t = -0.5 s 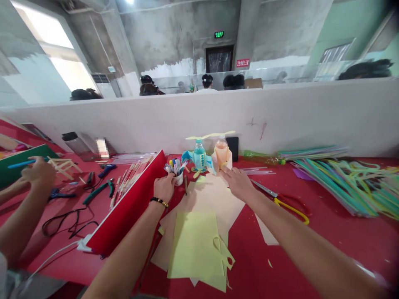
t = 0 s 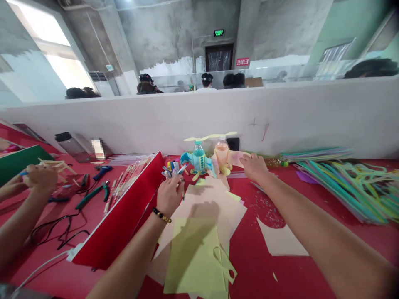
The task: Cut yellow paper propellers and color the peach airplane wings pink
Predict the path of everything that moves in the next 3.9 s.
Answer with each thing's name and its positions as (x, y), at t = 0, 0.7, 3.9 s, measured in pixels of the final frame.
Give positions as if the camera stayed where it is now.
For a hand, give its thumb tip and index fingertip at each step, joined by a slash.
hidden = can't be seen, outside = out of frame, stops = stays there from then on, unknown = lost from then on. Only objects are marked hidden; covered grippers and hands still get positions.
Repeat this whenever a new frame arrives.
peach bottle airplane: (221, 158) (222, 158) outside
left hand: (182, 182)/(183, 178) (202, 151)/(193, 145) outside/(194, 282)
right hand: (246, 165)/(239, 162) (219, 148)/(225, 143) unknown

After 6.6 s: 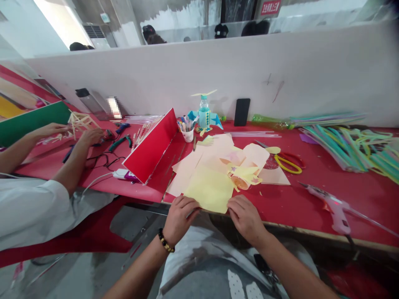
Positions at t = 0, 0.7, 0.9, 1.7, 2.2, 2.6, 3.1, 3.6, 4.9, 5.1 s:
peach bottle airplane: (246, 171) (246, 171) (246, 171) (246, 171) (251, 169) (236, 161) (202, 167) (198, 162) stops
yellow paper sheet: (211, 186) (212, 200) (216, 207) (247, 227) (265, 244) (271, 246) (259, 210) (250, 197) stops
left hand: (201, 211)/(203, 208) (192, 211)/(197, 209) (193, 215)/(199, 215) (211, 199)/(215, 184) (251, 189)/(238, 165) (227, 176)/(218, 159) (200, 183)/(187, 168) (230, 215)/(235, 200) (235, 211)/(236, 213) (234, 210)/(235, 212)
right hand: (230, 208)/(224, 210) (233, 221)/(227, 219) (246, 225)/(236, 225) (289, 237)/(283, 234) (310, 244)/(305, 241) (317, 247)/(312, 240) (294, 201)/(289, 200) (259, 230)/(256, 218) (269, 219)/(268, 220) (269, 220)/(269, 221)

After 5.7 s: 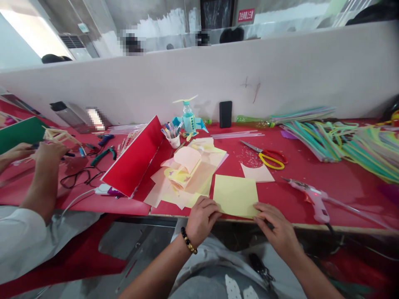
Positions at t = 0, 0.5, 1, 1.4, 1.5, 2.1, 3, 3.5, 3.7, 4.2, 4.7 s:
yellow paper sheet: (236, 196) (236, 194) (236, 193) (236, 194) (236, 194) (236, 192) (236, 195) (235, 195) (234, 194) (223, 182) (246, 180)
red and yellow scissors: (265, 155) (265, 155) (265, 155) (265, 155) (265, 155) (265, 155) (265, 155) (266, 155) (266, 155) (317, 168) (295, 273)
left hand: (222, 212)/(222, 214) (221, 204)/(216, 207) (221, 204)/(216, 205) (220, 203)/(217, 203) (225, 207)/(229, 199) (241, 231)/(249, 216) (217, 223)/(224, 212) (224, 212)/(227, 204) (223, 211)/(225, 210) (238, 194)/(229, 198) (257, 190)/(251, 194)
right hand: (257, 218)/(257, 220) (256, 210)/(262, 218) (255, 208)/(262, 218) (254, 209)/(263, 219) (254, 209)/(263, 219) (254, 232)/(243, 212) (265, 230)/(259, 214) (267, 159)/(268, 155) (266, 158)/(268, 154) (304, 172)/(295, 175) (300, 297)/(276, 287)

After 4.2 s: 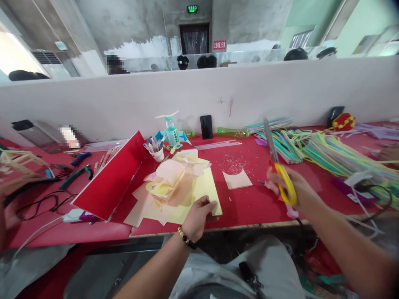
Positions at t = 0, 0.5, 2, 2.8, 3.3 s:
yellow paper sheet: (204, 191) (224, 187) (222, 189) stops
red and yellow scissors: (278, 170) (275, 272) (260, 255) (261, 257) (261, 258)
left hand: (218, 201)/(211, 207) (234, 195)/(230, 200) (233, 199)/(234, 198) (233, 199)/(234, 199) (225, 191)/(226, 188)
right hand: (269, 175)/(265, 177) (281, 297)/(263, 293) (268, 276)/(259, 279) unknown

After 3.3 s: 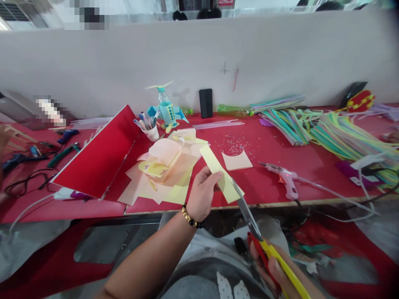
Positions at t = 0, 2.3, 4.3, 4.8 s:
yellow paper sheet: (220, 173) (235, 186) (215, 175) (215, 175)
red and yellow scissors: (260, 240) (255, 229) hidden hidden
yellow paper strip: hidden hidden (219, 161) (210, 170)
left hand: (224, 172)/(226, 169) (230, 172)/(232, 172) (218, 176)/(227, 157) (224, 186)/(235, 166)
right hand: (268, 257)/(256, 265) (259, 244)/(248, 251) unknown

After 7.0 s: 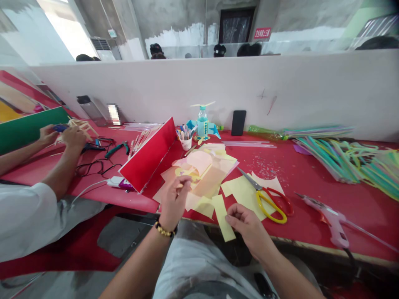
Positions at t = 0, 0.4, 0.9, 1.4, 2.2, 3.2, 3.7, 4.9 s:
yellow paper strip: (223, 218) (242, 216) (255, 211) (230, 189) (206, 167) (214, 157) (250, 200) (269, 211)
left hand: (190, 181)/(192, 179) (192, 195)/(201, 176) (194, 189)/(209, 180) (192, 195)/(207, 184) (191, 193)/(205, 181) (197, 198)/(205, 174) (243, 197)/(252, 191) (271, 218)/(258, 206)
right hand: (225, 214)/(230, 219) (242, 214)/(244, 209) (249, 201)/(250, 192) unknown

